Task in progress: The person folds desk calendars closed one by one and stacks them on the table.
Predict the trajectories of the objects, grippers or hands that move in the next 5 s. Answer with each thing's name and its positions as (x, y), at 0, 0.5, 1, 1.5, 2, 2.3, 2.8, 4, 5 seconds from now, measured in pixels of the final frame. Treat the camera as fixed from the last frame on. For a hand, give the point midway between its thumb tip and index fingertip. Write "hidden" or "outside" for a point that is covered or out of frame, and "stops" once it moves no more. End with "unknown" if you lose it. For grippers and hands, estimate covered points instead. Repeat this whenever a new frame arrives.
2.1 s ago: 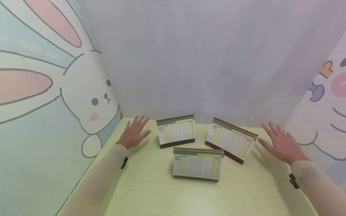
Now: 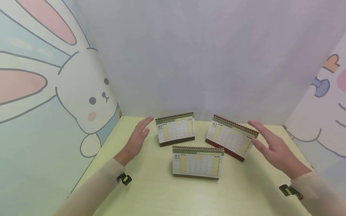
right hand: (253, 132) (242, 138) (231, 143) (226, 146) (224, 146) (221, 148) stops

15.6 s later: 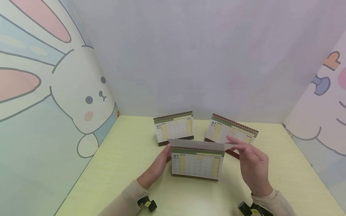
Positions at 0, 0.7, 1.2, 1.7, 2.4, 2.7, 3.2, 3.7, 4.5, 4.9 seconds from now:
right hand: (241, 149) (242, 152) (241, 152) (239, 147) (227, 142) (223, 144) (217, 150) (213, 154) (212, 158) (210, 164)

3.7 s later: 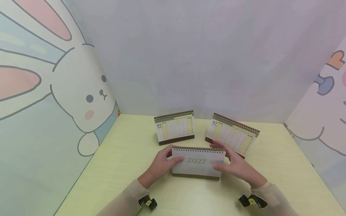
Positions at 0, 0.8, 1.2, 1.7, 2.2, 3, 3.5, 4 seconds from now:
white spiral desk calendar with tan base: (198, 163) (199, 162) (199, 160) (198, 158) (197, 158) (195, 155) stops
left hand: (184, 156) (184, 156) (184, 155) (183, 155) (183, 154) (181, 150) (180, 148) (179, 147)
right hand: (214, 154) (212, 158) (211, 164) (211, 167) (210, 167) (210, 164) (210, 165) (210, 167)

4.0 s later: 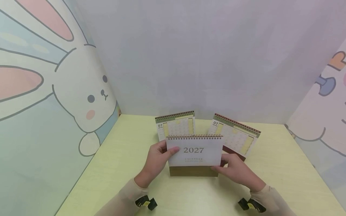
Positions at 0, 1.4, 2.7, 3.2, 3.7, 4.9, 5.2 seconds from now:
white spiral desk calendar with tan base: (194, 156) (193, 161) (196, 166) (196, 168) (196, 170) stops
left hand: (179, 147) (179, 148) (179, 155) (177, 155) (178, 161) (178, 162) (178, 157)
right hand: (211, 168) (209, 170) (214, 174) (215, 177) (215, 174) (214, 170) (215, 167)

